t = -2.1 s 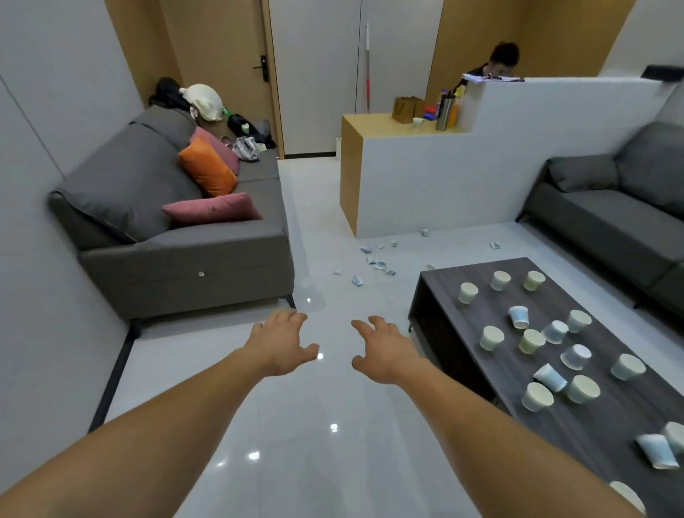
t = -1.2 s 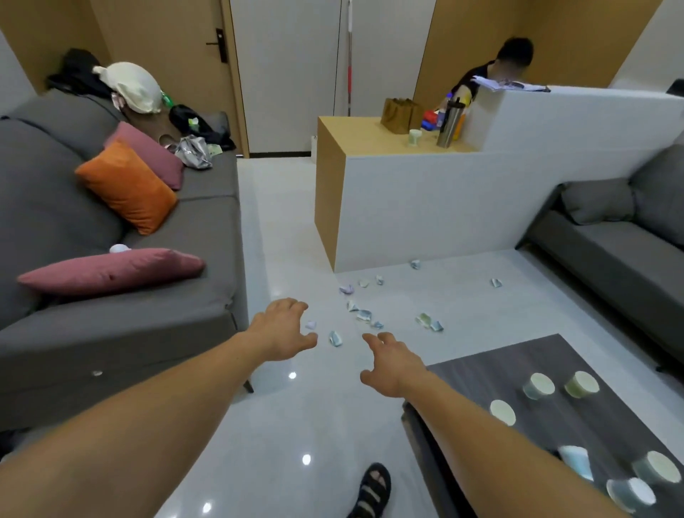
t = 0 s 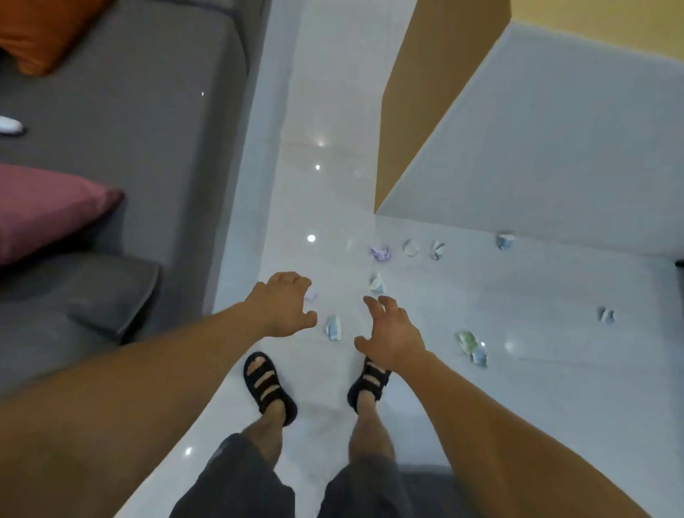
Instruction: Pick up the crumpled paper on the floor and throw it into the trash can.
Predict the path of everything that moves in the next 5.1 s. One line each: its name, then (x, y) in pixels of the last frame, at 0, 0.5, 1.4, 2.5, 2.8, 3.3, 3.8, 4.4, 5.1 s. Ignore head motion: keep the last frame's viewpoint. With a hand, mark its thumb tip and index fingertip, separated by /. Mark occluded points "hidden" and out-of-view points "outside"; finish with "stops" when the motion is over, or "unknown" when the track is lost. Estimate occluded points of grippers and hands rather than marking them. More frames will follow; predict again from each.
flattened blue-white paper cup: (332, 328) (332, 328) (294, 311) (205, 253) (94, 306) hidden hidden hidden hidden
small folded lilac paper: (311, 295) (311, 295) (311, 295) (261, 242) (162, 252) hidden hidden hidden hidden
left hand: (317, 312)/(307, 276) (318, 323)/(308, 309) (296, 309)/(294, 310) (203, 257)/(203, 253) (90, 320)/(86, 310) unknown
right hand: (357, 337)/(368, 295) (333, 334)/(328, 305) (310, 308)/(307, 281) (264, 244)/(253, 237) (163, 246)/(153, 236) unknown

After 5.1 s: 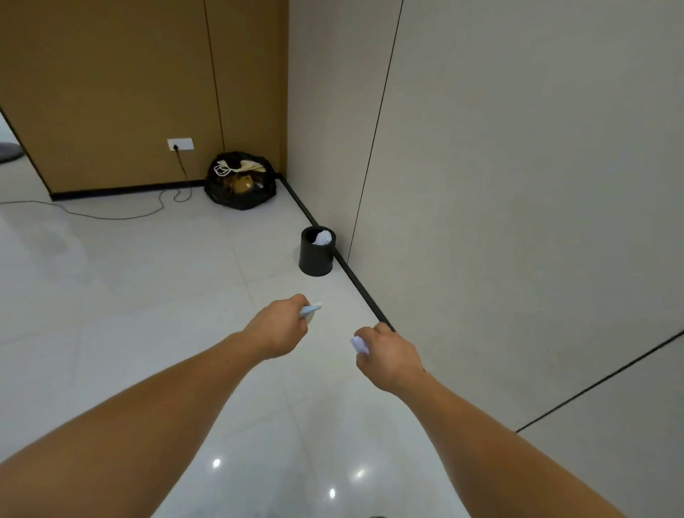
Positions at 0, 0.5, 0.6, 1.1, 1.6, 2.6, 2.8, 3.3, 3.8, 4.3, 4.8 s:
flattened blue-white paper cup: (310, 311) (308, 210) (307, 199) (290, 161) (308, 147) (324, 204) (320, 226) hidden hidden hidden hidden
small folded lilac paper: (359, 345) (339, 230) (337, 214) (315, 176) (320, 162) (326, 209) (322, 229) hidden hidden hidden hidden
left hand: (300, 314)/(304, 313) (303, 211)/(304, 213) (304, 200)/(305, 202) (287, 161)/(289, 161) (306, 147)/(307, 148) (322, 202)/(326, 205) (319, 224)/(322, 226) (316, 222)/(324, 222) (336, 176)/(346, 177) (332, 153)/(346, 158) (288, 189)/(306, 199)
right hand: (361, 340)/(362, 339) (341, 228)/(341, 230) (339, 211)/(338, 214) (315, 172)/(315, 174) (320, 161)/(321, 160) (325, 207)/(330, 210) (321, 227)/(327, 230) (315, 229)/(326, 232) (333, 184)/(348, 187) (319, 164)/(335, 169) (264, 202)/(273, 214)

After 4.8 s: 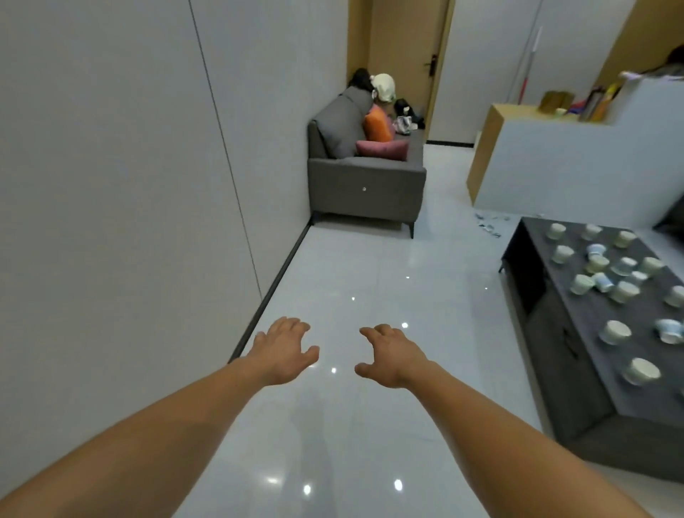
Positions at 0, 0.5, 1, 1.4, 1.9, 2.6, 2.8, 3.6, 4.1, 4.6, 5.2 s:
small crumpled blue-white paper cup: (497, 234) (497, 234) (497, 234) (497, 234) (497, 234) (497, 234) (497, 234) (497, 234) (497, 234) (494, 236) (478, 223)
left hand: (317, 345)/(306, 321) (393, 251)/(388, 238) (433, 206)/(430, 198) (460, 174)/(455, 169) (469, 152)/(466, 148) (502, 137)/(499, 135) (505, 138)/(502, 136) (509, 144)/(504, 145) (500, 194)/(494, 197) (488, 227)/(482, 229) (480, 223)/(477, 224)
right hand: (356, 365)/(363, 325) (416, 279)/(429, 258) (452, 225)/(463, 213) (478, 194)/(486, 185) (480, 166)/(488, 160) (513, 151)/(519, 148) (518, 151)/(523, 149) (522, 152)/(524, 152) (507, 201)/(508, 202) (494, 236)/(496, 236) (489, 228)/(492, 224)

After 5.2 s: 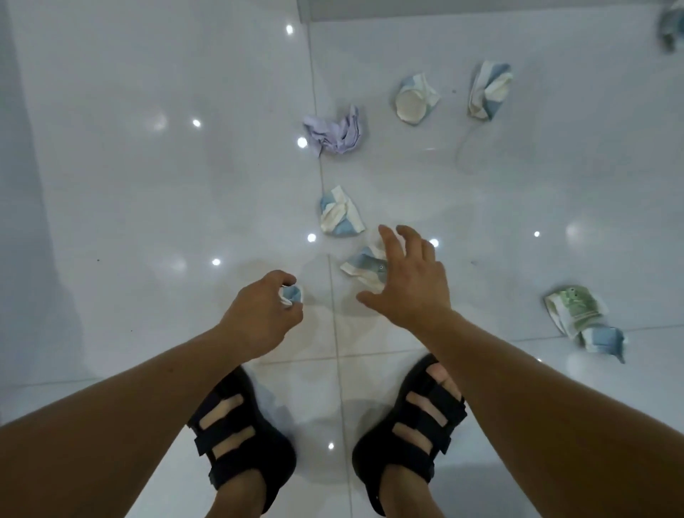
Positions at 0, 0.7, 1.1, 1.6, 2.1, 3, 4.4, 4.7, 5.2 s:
small crumpled blue-white paper cup: (291, 294) (70, 179) hidden hidden hidden hidden hidden hidden hidden
wide crushed blue-white paper cup: (366, 267) (225, 221) hidden hidden hidden hidden hidden hidden hidden
left hand: (301, 300)/(293, 276) (63, 192)/(70, 117) unknown
right hand: (359, 293)/(384, 228) (249, 264)/(248, 139) unknown

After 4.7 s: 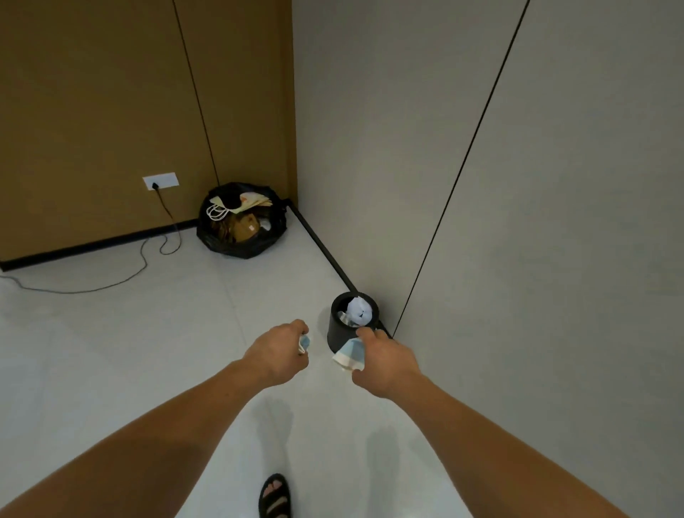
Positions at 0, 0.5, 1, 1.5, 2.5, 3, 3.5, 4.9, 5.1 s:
small crumpled blue-white paper cup: (303, 343) (341, 253) (352, 261) (346, 306) hidden hidden hidden hidden hidden
wide crushed blue-white paper cup: (349, 354) (359, 266) (368, 266) (354, 312) hidden hidden hidden hidden hidden
left hand: (303, 350)/(305, 327) (339, 258)/(340, 248) (353, 261)/(352, 257) (348, 309)/(348, 300) (374, 223)/(381, 213) (421, 260)/(449, 252) outside unknown
right hand: (353, 371)/(357, 329) (359, 272)/(368, 254) (367, 270)/(374, 258) (350, 316)/(360, 305) (371, 228)/(394, 222) (415, 274)/(457, 288) outside unknown

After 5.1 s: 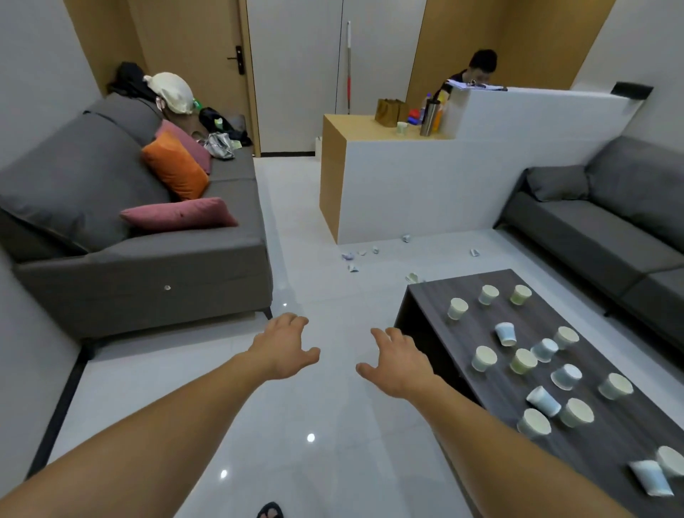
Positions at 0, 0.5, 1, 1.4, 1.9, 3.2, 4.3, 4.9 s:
crumpled white-blue paper cup: (352, 268) (352, 268) (352, 268) (352, 268) (352, 268) (346, 265) (313, 225) (299, 179)
crumpled purple paper: (347, 256) (347, 256) (347, 256) (347, 256) (347, 256) (347, 256) (324, 224) (306, 171)
left hand: (319, 348)/(304, 317) (335, 242)/(328, 227) (355, 194)/(346, 185) (358, 178)/(350, 173) (355, 175)/(347, 174) (348, 259)/(344, 263) (318, 224)/(310, 223) (305, 178)/(292, 177)
right hand: (357, 363)/(375, 326) (357, 261)/(371, 243) (371, 208)/(379, 197) (372, 185)/(379, 177) (371, 185)/(372, 181) (349, 266)/(343, 262) (325, 225)/(321, 224) (309, 171)/(300, 172)

